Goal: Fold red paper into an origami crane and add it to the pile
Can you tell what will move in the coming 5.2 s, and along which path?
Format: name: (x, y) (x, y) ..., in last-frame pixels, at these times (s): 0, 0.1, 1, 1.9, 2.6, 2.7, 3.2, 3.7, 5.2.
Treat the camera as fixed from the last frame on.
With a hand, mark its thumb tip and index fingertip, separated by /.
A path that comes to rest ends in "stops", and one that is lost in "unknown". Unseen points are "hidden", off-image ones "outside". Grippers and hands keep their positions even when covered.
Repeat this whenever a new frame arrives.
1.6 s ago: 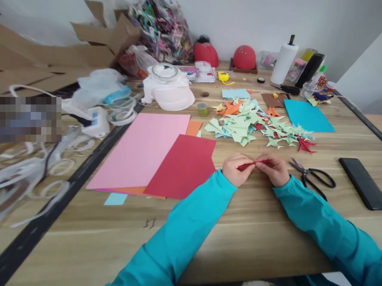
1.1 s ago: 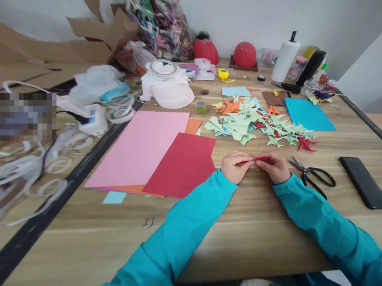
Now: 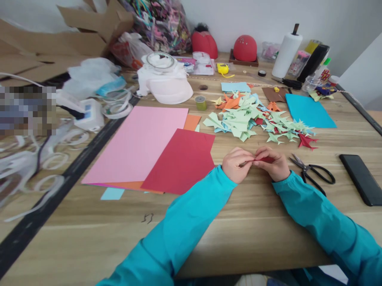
red origami crane: (254, 160) (257, 158) (256, 158) (254, 158) (251, 149) (250, 151) (251, 149) (251, 153) (256, 151)
left hand: (256, 160)/(257, 161) (255, 159)/(257, 160) (256, 159)/(257, 162) (258, 160)/(255, 161) (253, 154)/(246, 142) (253, 154)/(247, 147) (255, 156)/(250, 140) (255, 157)/(254, 150) (256, 157)/(253, 156)
right hand: (254, 164)/(256, 161) (254, 165)/(255, 156) (254, 164)/(255, 161) (267, 150)/(255, 156) (260, 155)/(262, 151) (258, 157)/(260, 154) (261, 155)/(263, 154) (257, 157)/(253, 148) (257, 159)/(256, 154)

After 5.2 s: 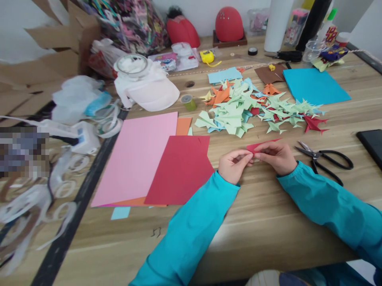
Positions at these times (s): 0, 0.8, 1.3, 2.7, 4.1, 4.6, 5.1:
left hand: (255, 155)/(252, 154) (256, 156)/(252, 156) (255, 155)/(251, 156) (255, 156)/(251, 156) (253, 153)/(244, 148) (256, 156)/(247, 149) (256, 156)/(248, 148)

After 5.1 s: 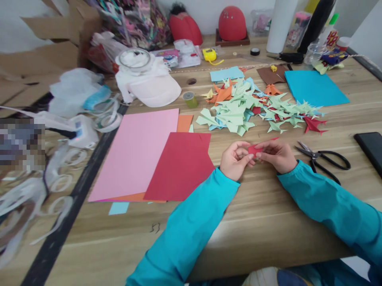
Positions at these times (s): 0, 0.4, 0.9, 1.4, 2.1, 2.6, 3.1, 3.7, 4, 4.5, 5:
red origami crane: (254, 150) (256, 149) (253, 149) (255, 148) (254, 148) (261, 150) (246, 146) (248, 143) (249, 144) stops
left hand: (258, 154)/(250, 146) (256, 153)/(250, 144) (258, 154)/(251, 147) (259, 155)/(250, 145) (251, 157)/(255, 152) (258, 160)/(260, 144) (251, 155)/(255, 148) (253, 155)/(257, 152) (256, 156)/(257, 154) (253, 153)/(255, 152) (255, 154)/(255, 152)
right hand: (256, 156)/(255, 149) (258, 154)/(257, 146) (255, 158)/(253, 149) (258, 155)/(257, 148) (257, 159)/(252, 145) (263, 150)/(263, 149) (259, 154)/(256, 148) (257, 155)/(256, 151) (258, 155)/(258, 152) (257, 157)/(258, 154) (256, 154)/(259, 155)

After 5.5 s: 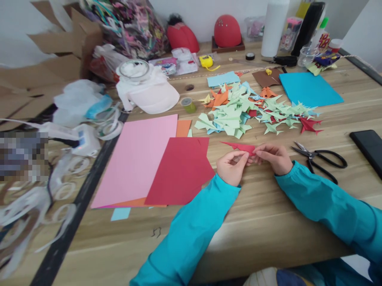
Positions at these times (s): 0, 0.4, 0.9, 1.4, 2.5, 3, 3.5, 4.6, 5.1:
red origami crane: (246, 148) (245, 148) (245, 148) (246, 148) (247, 148) (247, 149) (249, 147) (253, 139) (257, 143)
left hand: (251, 154)/(248, 154) (253, 154)/(249, 154) (252, 155)/(249, 154) (251, 154)/(248, 154) (248, 150)/(246, 151) (251, 153)/(247, 154) (251, 153)/(246, 152) (242, 147)/(240, 148) (247, 150)/(244, 149)
right hand: (256, 153)/(254, 154) (254, 156)/(254, 154) (254, 155)/(255, 152) (253, 156)/(256, 153) (255, 155)/(256, 150) (254, 157)/(253, 151) (256, 151)/(256, 148) (269, 141)/(265, 145) (256, 151)/(252, 151)

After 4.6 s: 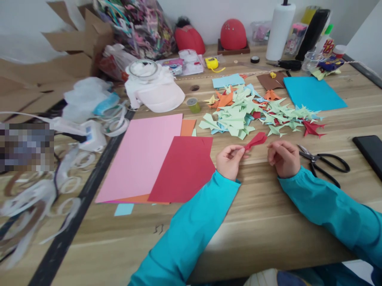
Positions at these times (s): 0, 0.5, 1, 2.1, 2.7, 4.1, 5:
red origami crane: (257, 140) (261, 144) (266, 144) (269, 156) (265, 156) (258, 167) (273, 146)
left hand: (246, 148)/(244, 148) (251, 151)/(248, 150) (254, 154)/(254, 153) (257, 156)/(254, 154) (250, 153)/(250, 156) (250, 151)/(254, 155) (260, 160)/(254, 151)
right hand: (273, 143)/(269, 146) (259, 152)/(256, 152) (259, 154)/(257, 153) (277, 169)/(269, 169) (275, 167)/(265, 167) (271, 175)/(256, 175) (265, 155)/(268, 153)

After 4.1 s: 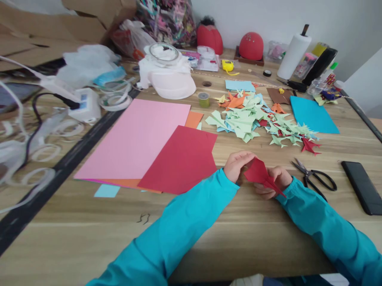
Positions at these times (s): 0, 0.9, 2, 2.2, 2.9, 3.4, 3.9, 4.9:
red origami crane: (258, 172) (275, 155) (261, 161) (260, 159) (241, 121) stops
left hand: (256, 155)/(258, 159) (265, 165)/(258, 156) (244, 155)/(246, 152) (242, 153)/(244, 147) (239, 149)/(240, 146) (248, 153)/(250, 153) (227, 160)/(222, 155) (197, 158)/(198, 152)
right hand: (271, 181)/(257, 179) (269, 162)/(271, 160) (269, 168)/(271, 165) (268, 165)/(271, 163) (256, 132)/(252, 128) (267, 157)/(265, 155) (265, 157)/(262, 155) (264, 158)/(261, 156)

